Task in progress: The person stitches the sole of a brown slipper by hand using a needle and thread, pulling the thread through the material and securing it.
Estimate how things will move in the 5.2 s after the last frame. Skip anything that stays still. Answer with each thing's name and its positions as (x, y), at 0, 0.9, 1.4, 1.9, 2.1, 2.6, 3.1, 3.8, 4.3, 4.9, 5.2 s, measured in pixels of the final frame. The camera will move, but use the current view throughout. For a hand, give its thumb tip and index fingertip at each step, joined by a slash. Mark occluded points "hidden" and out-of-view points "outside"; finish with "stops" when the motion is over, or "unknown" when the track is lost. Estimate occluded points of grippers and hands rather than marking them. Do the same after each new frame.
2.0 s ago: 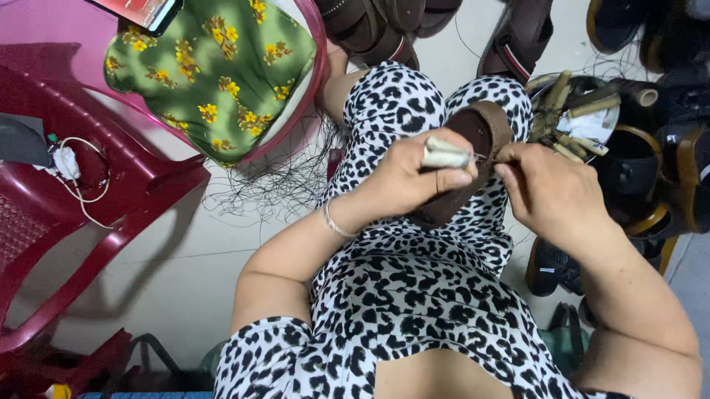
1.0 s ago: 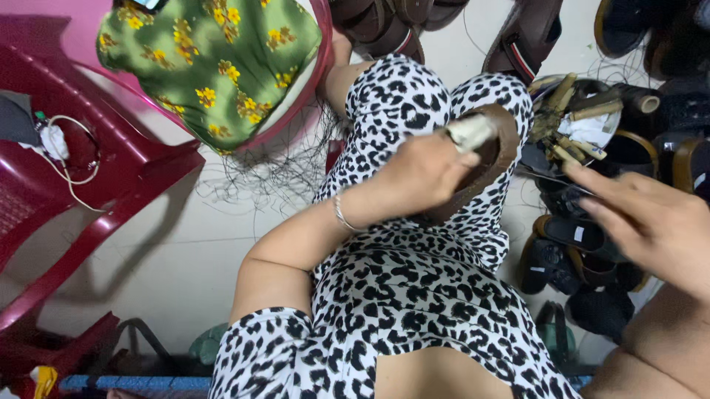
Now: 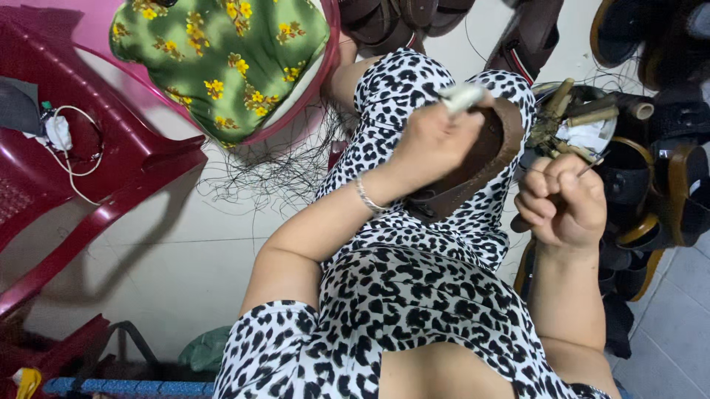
brown slipper: (472, 161) (472, 161) (472, 161) (472, 161) (472, 161) (472, 161) (478, 146) (472, 143) (488, 153) (489, 159) (471, 156)
stitching awl with wooden handle: (577, 175) (572, 185) (569, 191) (587, 172) (594, 138) (521, 158) (511, 144) (519, 155) (520, 159) (611, 202) (575, 179)
dark stitching thread: (521, 166) (475, 156) (477, 168) (541, 145) (454, 176) (483, 142) (478, 147) (499, 142) (505, 144) (545, 174) (511, 157)
left hand: (478, 121)/(489, 109) (430, 183)/(409, 188) outside (509, 171)/(504, 133) (337, 65)/(348, 80) (461, 121)/(449, 70) (496, 167)/(479, 102) (482, 152)/(493, 144) (491, 159)/(473, 166) (481, 139)/(481, 138) (469, 140)/(443, 143)
right hand: (563, 177)/(553, 189) (703, 143)/(700, 145) (541, 174)/(518, 180) (556, 144)/(541, 141) (560, 150)/(585, 94) (533, 172)/(513, 148) (547, 157)/(520, 136) (512, 167)/(520, 137) (537, 172)/(531, 156) (622, 209)/(607, 167) (588, 184)/(558, 160)

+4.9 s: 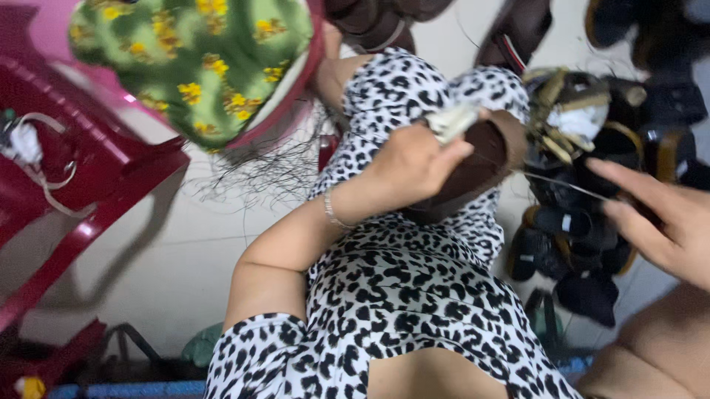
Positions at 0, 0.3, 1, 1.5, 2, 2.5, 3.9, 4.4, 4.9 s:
brown slipper: (475, 164) (457, 162) (457, 162) (457, 162) (465, 156) (463, 147) (467, 161) (449, 161) (449, 161)
stitching awl with wooden handle: (599, 197) (562, 180) (561, 160) (526, 157) (506, 173) (530, 169) (592, 194) (667, 169) (551, 178)
dark stitching thread: (532, 175) (497, 162) (455, 155) (471, 163) (489, 168) (483, 159) (521, 171) (522, 167) (476, 163)
left hand: (465, 147)/(466, 143) (453, 150)/(426, 152) (331, 103)/(310, 104) (453, 158)/(445, 158) (480, 179)/(447, 167) (454, 170)/(435, 187) (481, 156)/(459, 163) (452, 126)/(461, 110) (439, 121)/(446, 106)
right hand: (611, 205)/(595, 162) (576, 186)/(546, 159) (570, 167)/(555, 147) (525, 166)/(516, 136) (519, 188)/(505, 164) (528, 180)/(504, 151) (587, 203)/(580, 162) (636, 162)/(614, 180) (545, 171)/(525, 197)

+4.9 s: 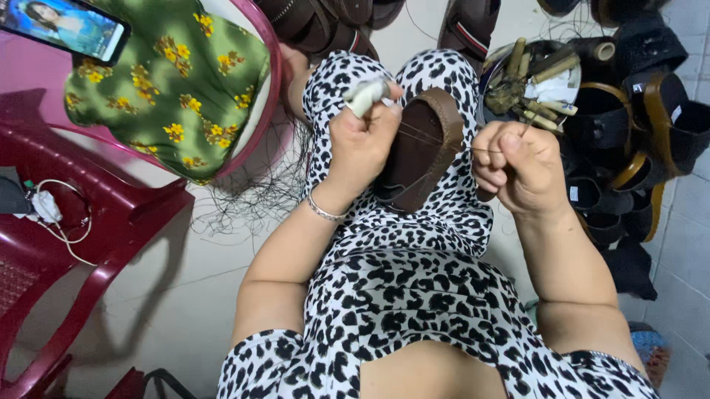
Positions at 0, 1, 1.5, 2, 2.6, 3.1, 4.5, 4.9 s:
brown slipper: (419, 150) (419, 150) (419, 150) (419, 150) (423, 143) (425, 146) (421, 146) (438, 140)
stitching awl with wooden handle: (513, 144) (569, 144) (554, 128) (537, 108) (474, 141) (448, 139) (456, 138) (463, 140)
dark stitching thread: (438, 142) (408, 174) (408, 123) (414, 133) (360, 99) (397, 93) (434, 139) (448, 134)
left hand: (396, 108)/(399, 93) (378, 141)/(402, 143) (266, 14)/(304, 25) (273, 74)/(269, 53) (432, 143)/(415, 71) (453, 161)/(437, 73) (424, 140)/(426, 136) (439, 153)/(431, 162)
right hand: (504, 138)/(493, 167) (568, 109)/(567, 85) (517, 109)/(508, 160) (507, 134)/(517, 65) (493, 154)/(466, 131) (472, 137)/(474, 127) (463, 147)/(473, 132) (476, 151)/(479, 132)

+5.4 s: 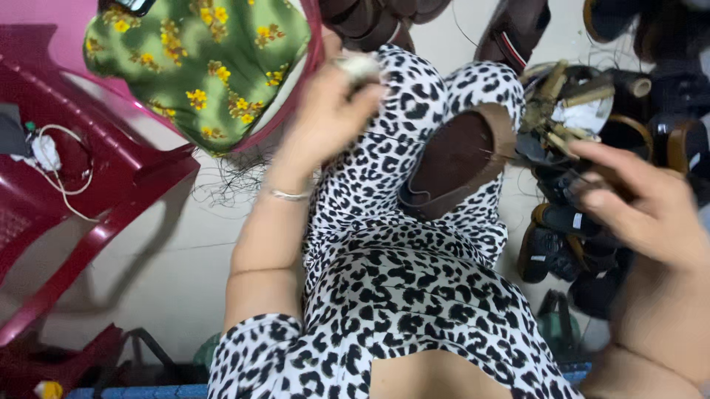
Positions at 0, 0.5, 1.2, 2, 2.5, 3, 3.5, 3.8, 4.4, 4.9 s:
brown slipper: (458, 161) (458, 161) (458, 161) (458, 161) (458, 161) (458, 161) (458, 161) (458, 161) (467, 184) (450, 174)
stitching awl with wooden handle: (586, 184) (551, 191) (572, 176) (500, 190) (514, 185) (528, 180) (535, 154) (564, 188) (522, 211) (514, 200)
dark stitching thread: (505, 157) (481, 153) (489, 158) (472, 163) (463, 163) (375, 102) (459, 135) (496, 166) (431, 202) (427, 168)
left hand: (383, 87)/(373, 82) (445, 128)/(455, 107) (451, 120)/(438, 128) (468, 170)/(486, 154) (431, 184)/(395, 189) (348, 64)/(416, 34) (420, 83)/(433, 72) (480, 177)/(488, 156) (276, 180)/(298, 189) (220, 153)/(230, 159)
right hand: (589, 192)/(577, 146) (529, 192)/(514, 176) (552, 182)/(537, 191) (471, 178)/(469, 164) (673, 91)/(670, 82) (496, 175)/(492, 173) (576, 93)/(549, 138) (520, 171)/(511, 147) (504, 175)/(550, 154) (457, 185)/(500, 154)

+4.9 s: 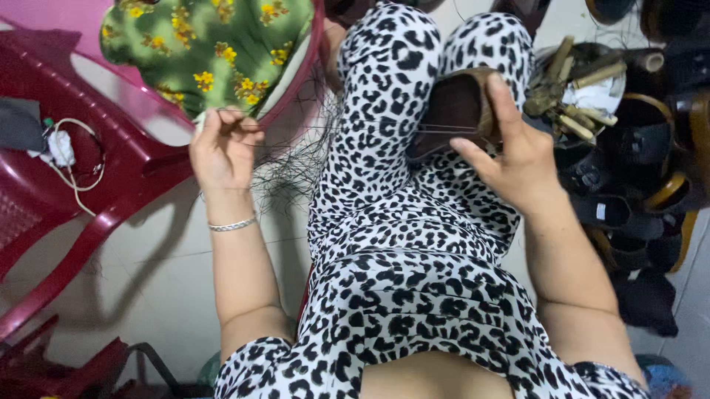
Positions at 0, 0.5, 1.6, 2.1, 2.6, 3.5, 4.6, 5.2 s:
brown slipper: (455, 114) (464, 100) (477, 93) (464, 95) (471, 100) (466, 110) stops
stitching awl with wooden handle: (526, 140) (518, 134) (490, 113) (497, 123) (493, 128) (568, 156) (604, 188) (592, 174)
dark stitching thread: (433, 130) (454, 123) hidden (470, 108) (477, 126) (495, 137) (470, 122) (467, 128)
left hand: (220, 112)/(230, 119) (454, 144)/(441, 61) (491, 137)/(476, 53) (478, 160)/(483, 145) (470, 140)/(461, 143) (459, 111)/(451, 125) (446, 101)/(453, 80) (443, 103)/(450, 86)
right hand: (464, 138)/(507, 85) (526, 163)/(512, 123) (498, 125)/(508, 106) (506, 131)/(507, 105) (503, 131)/(502, 121) (546, 161)/(544, 147) (585, 177)/(572, 187) (565, 164)/(561, 158)

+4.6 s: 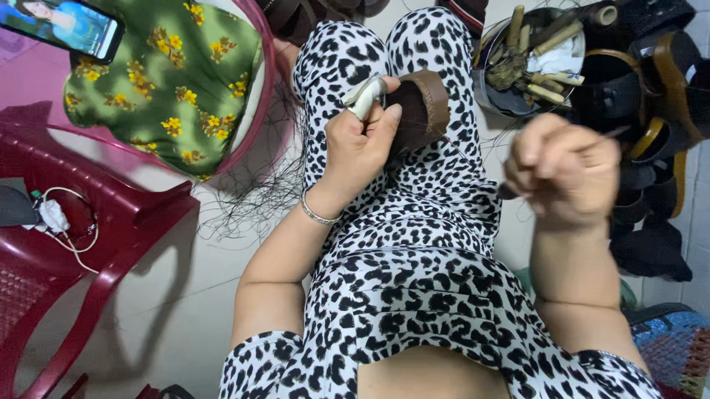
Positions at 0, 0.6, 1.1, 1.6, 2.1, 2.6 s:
stitching awl with wooden handle: (555, 166) (545, 153) (517, 153) (518, 148) (454, 176) hidden
dark stitching thread: (419, 125) (419, 131) (424, 129) (415, 134) (427, 152) (426, 145)
left hand: (394, 109)/(396, 87) (393, 111)/(395, 93) (390, 111)/(394, 94) (388, 113)/(393, 100) (421, 158)/(429, 153) (399, 179)/(388, 189)
right hand: (534, 160)/(527, 170) (517, 149)/(514, 142) (487, 144)/(487, 137) (496, 148)/(492, 165) (427, 159)/(423, 153) (654, 63)/(636, 47)

